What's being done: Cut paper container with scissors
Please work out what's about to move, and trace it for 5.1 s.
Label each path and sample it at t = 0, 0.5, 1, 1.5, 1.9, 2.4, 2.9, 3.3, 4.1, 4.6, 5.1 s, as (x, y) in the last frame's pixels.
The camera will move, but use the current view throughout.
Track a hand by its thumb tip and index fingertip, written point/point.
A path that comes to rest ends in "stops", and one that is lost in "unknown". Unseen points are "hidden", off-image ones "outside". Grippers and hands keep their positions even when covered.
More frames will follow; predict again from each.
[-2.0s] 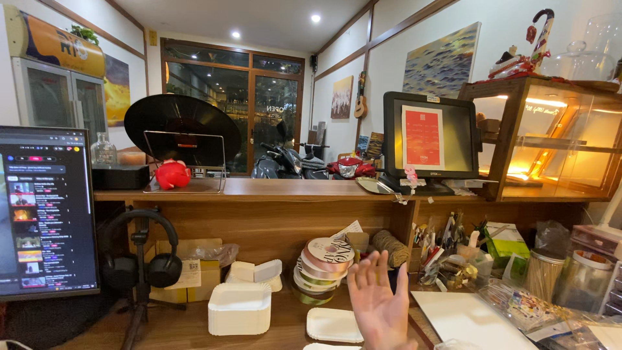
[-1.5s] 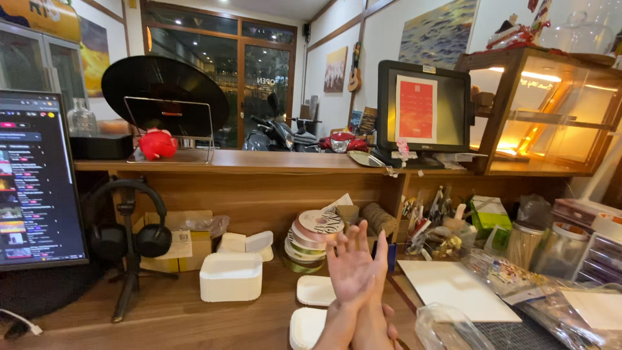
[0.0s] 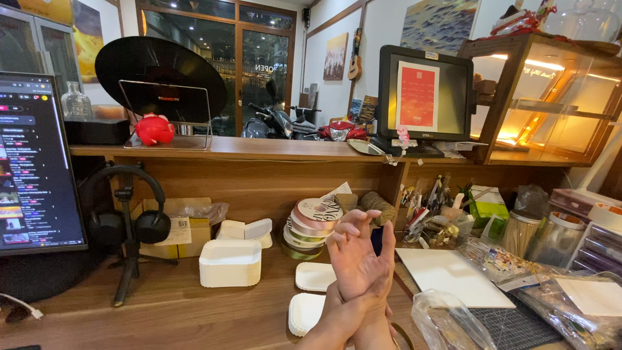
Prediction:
white paper tray: (315, 277) (315, 277) (315, 277) (315, 277) (315, 277) (346, 268) (351, 269) (349, 271) (343, 275) (346, 270) (325, 271)
right hand: (387, 224)/(377, 214) (398, 263)/(366, 242) (410, 292)/(354, 262) (378, 329)/(390, 317) (382, 344)/(388, 329) (383, 346)/(389, 330) (384, 346)/(390, 328) (386, 346)/(391, 328) (386, 346)/(391, 329) (387, 344)/(392, 328) (394, 343)/(409, 336)

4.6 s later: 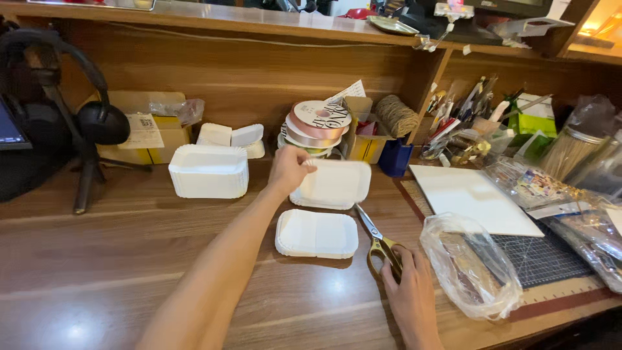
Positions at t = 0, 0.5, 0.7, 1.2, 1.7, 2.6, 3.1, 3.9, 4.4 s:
gold-handled scissors: (379, 242) (384, 239) (396, 253) (391, 263) (308, 250) (315, 248) stops
white paper tray: (330, 184) (300, 175) (278, 156) (233, 140) (224, 138) (271, 195) stops
left hand: (315, 168)/(311, 161) (305, 178)/(298, 176) (308, 170)/(291, 159) (291, 149)/(277, 143) (290, 148)/(283, 137) (305, 182)/(299, 166) stops
right hand: (387, 264)/(394, 248) (394, 261)/(411, 255) (415, 271)/(423, 271) (364, 267)/(369, 280) (310, 270)/(293, 254) (314, 263)/(297, 248) (313, 262)/(296, 249) (308, 257)/(296, 259) (309, 258)/(298, 265)

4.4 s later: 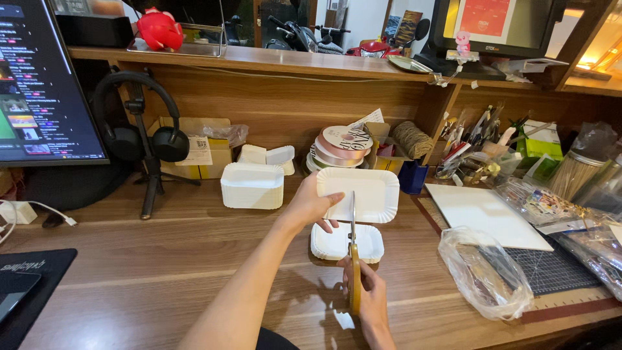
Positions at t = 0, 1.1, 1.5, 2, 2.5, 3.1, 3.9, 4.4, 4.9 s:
gold-handled scissors: (354, 251) (359, 247) (358, 246) (358, 247) (359, 245) (353, 249) (405, 238) (387, 238) (394, 238)
white paper tray: (357, 195) (365, 202) (363, 202) (362, 210) (360, 215) (337, 218) (352, 240) (348, 240) (343, 241)
left hand: (343, 194)/(337, 179) (351, 215)/(346, 187) (349, 219)/(345, 195) (349, 227)/(342, 205) (351, 233)/(343, 214) (342, 233)/(325, 211) (337, 260)/(331, 218) (341, 260)/(330, 226) (345, 240)/(330, 205)
right hand: (348, 260)/(336, 266) (351, 257)/(339, 260) (349, 257)/(339, 260) (350, 257)/(339, 263) (351, 254)/(339, 264) (347, 252)/(337, 269) (397, 248)/(395, 243) (383, 254)/(384, 253) (390, 253)/(394, 248)

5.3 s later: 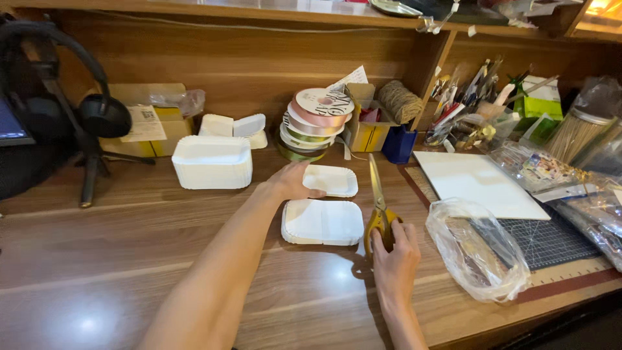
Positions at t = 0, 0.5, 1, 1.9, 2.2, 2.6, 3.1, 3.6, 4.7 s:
gold-handled scissors: (380, 212) (367, 213) (367, 211) (337, 245) (336, 239) (339, 241) stops
white paper tray: (329, 180) (328, 180) (326, 176) (309, 134) (309, 147) (314, 159) (323, 173) (328, 176) (328, 177)
left hand: (324, 195)/(309, 162) (323, 199)/(311, 158) (327, 198)/(307, 160) (307, 159)/(294, 117) (308, 163)/(294, 133) (315, 172)/(306, 140) (319, 184)/(315, 157) (321, 185)/(317, 166) (321, 184)/(317, 167)
right hand: (377, 229)/(386, 222) (368, 232)/(382, 219) (368, 231)/(382, 216) (325, 251)/(325, 262) (323, 248)/(323, 258) (327, 248)/(325, 256) (328, 249)/(328, 254) (329, 249)/(327, 249) (331, 249)/(330, 263)

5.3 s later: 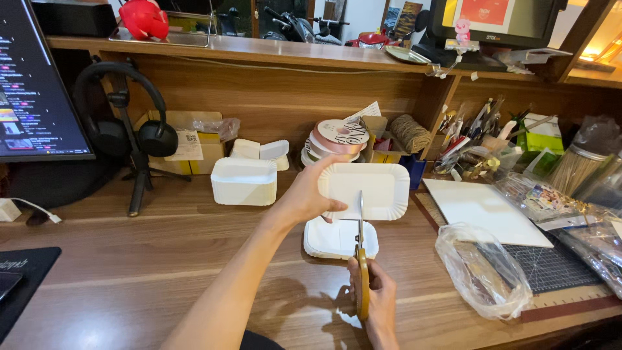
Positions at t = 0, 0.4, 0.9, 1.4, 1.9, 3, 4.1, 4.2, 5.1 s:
gold-handled scissors: (362, 252) (360, 250) (361, 250) (363, 250) (363, 249) (363, 251) (394, 251) (394, 245) (402, 236)
white paper tray: (363, 192) (363, 194) (364, 196) (368, 206) (366, 205) (362, 217) (349, 240) stops
left hand: (346, 210)/(351, 163) (343, 218)/(351, 165) (343, 221)/(350, 169) (345, 229)/(353, 179) (345, 230)/(352, 185) (342, 242)/(349, 199) (328, 262)/(329, 211) (328, 261)/(329, 212) (331, 259)/(326, 224)
right hand: (351, 260)/(348, 274) (351, 258)/(348, 270) (351, 258)/(353, 278) (352, 257)/(349, 269) (353, 258)/(348, 271) (353, 256)/(349, 272) (376, 253)/(382, 260) (375, 251)/(383, 253) (387, 238)/(388, 237)

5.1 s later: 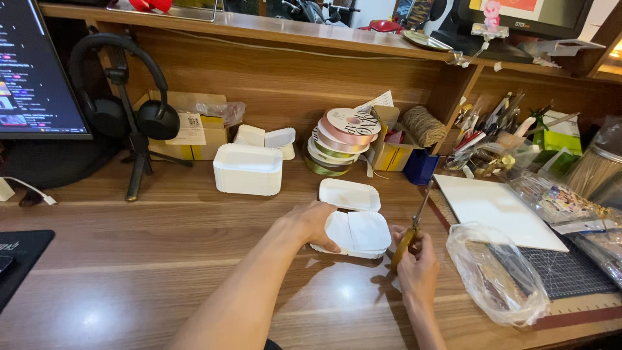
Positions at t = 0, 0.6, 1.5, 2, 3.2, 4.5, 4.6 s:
gold-handled scissors: (412, 233) (411, 235) (408, 228) (407, 228) (421, 229) (365, 253) (366, 252)
white paper tray: (349, 194) (349, 194) (355, 196) (356, 195) (368, 152) (380, 180) (381, 184)
left hand: (336, 254)/(332, 217) (336, 257)/(333, 209) (347, 209)/(337, 177) (350, 207)/(337, 175) (369, 157)/(348, 145) (360, 175)/(353, 161) (362, 179)/(352, 167)
right hand: (396, 235)/(397, 234) (395, 237)/(400, 239) (402, 243)/(406, 237) (403, 245)/(408, 238) (406, 233)/(410, 241) (360, 264)/(341, 258) (362, 263)/(343, 258)

